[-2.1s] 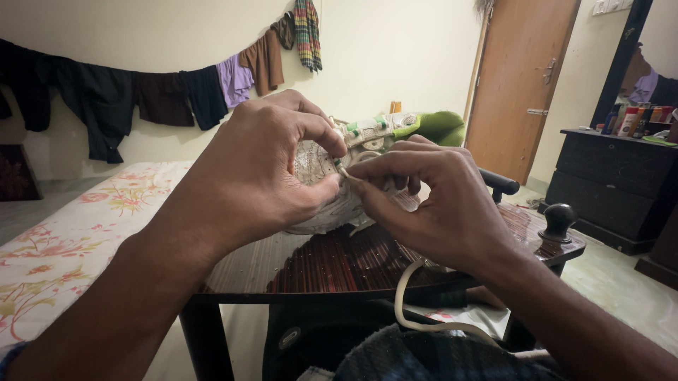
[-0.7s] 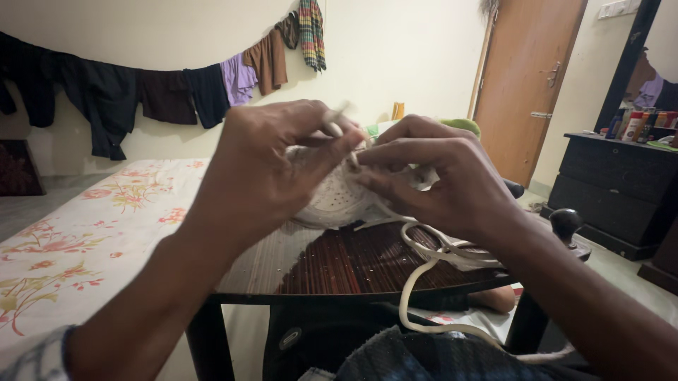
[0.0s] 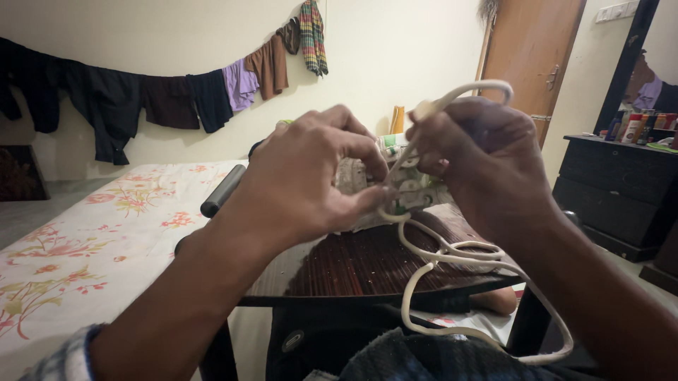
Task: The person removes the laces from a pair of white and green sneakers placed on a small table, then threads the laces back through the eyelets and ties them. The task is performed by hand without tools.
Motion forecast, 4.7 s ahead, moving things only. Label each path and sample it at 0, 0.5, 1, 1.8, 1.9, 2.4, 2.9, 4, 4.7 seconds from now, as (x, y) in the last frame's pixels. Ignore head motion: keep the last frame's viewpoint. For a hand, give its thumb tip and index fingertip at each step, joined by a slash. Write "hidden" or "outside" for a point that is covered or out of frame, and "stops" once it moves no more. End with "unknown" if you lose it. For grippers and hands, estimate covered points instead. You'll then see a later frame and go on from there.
white and green sneaker: (379, 178) (371, 184) (398, 182) (409, 186) (406, 186) (380, 184) (392, 184) (349, 169) (354, 167)
white shoelace: (424, 252) (414, 248) (420, 259) (413, 265) (413, 265) (397, 254) (412, 254) (379, 213) (411, 219)
left hand: (375, 208)/(376, 188) (389, 125)/(390, 101) (392, 195)/(388, 174) (397, 188)/(388, 169) (389, 180)/(380, 159) (379, 116)/(371, 108) (409, 195)/(392, 161) (315, 146)/(297, 143) (383, 318)/(412, 277)
right hand: (437, 126)/(423, 146) (392, 195)/(387, 169) (440, 140)/(432, 142) (449, 124)/(438, 131) (456, 126)/(432, 125) (399, 194)/(385, 147) (466, 112)/(463, 121) (558, 107)/(543, 117) (476, 184)/(453, 169)

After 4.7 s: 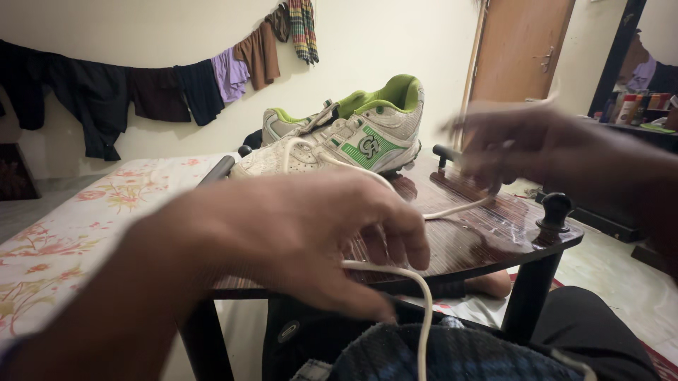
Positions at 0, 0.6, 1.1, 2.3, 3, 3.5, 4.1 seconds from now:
white shoelace: (408, 206) (371, 204) (387, 202) (376, 187) (373, 190) (373, 189) (379, 197)
left hand: (379, 306)/(409, 263) (310, 147)/(303, 142) (345, 250)/(367, 223) (350, 194)/(364, 178) (328, 152)/(352, 133) (333, 159)/(351, 169) (366, 174)/(376, 207)
right hand: (474, 167)/(450, 154) (463, 211)/(425, 202) (395, 194)/(389, 169) (403, 187)/(402, 189) (398, 167)/(390, 104) (396, 166)/(384, 152) (401, 174)/(375, 151)

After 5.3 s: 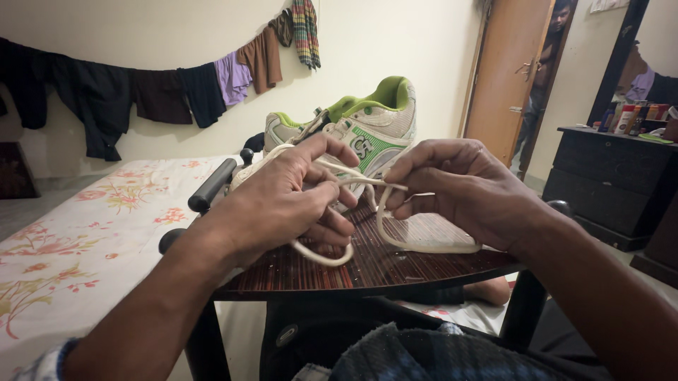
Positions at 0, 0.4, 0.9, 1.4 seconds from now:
white shoelace: (376, 193) (371, 195) (366, 208) (366, 207)
left hand: (335, 188)/(355, 167) (344, 190)/(355, 179) (363, 208)/(366, 196) (362, 213)/(367, 205)
right hand: (409, 175)/(394, 179) (405, 178)/(383, 173) (395, 196)/(384, 190) (398, 188)/(381, 177)

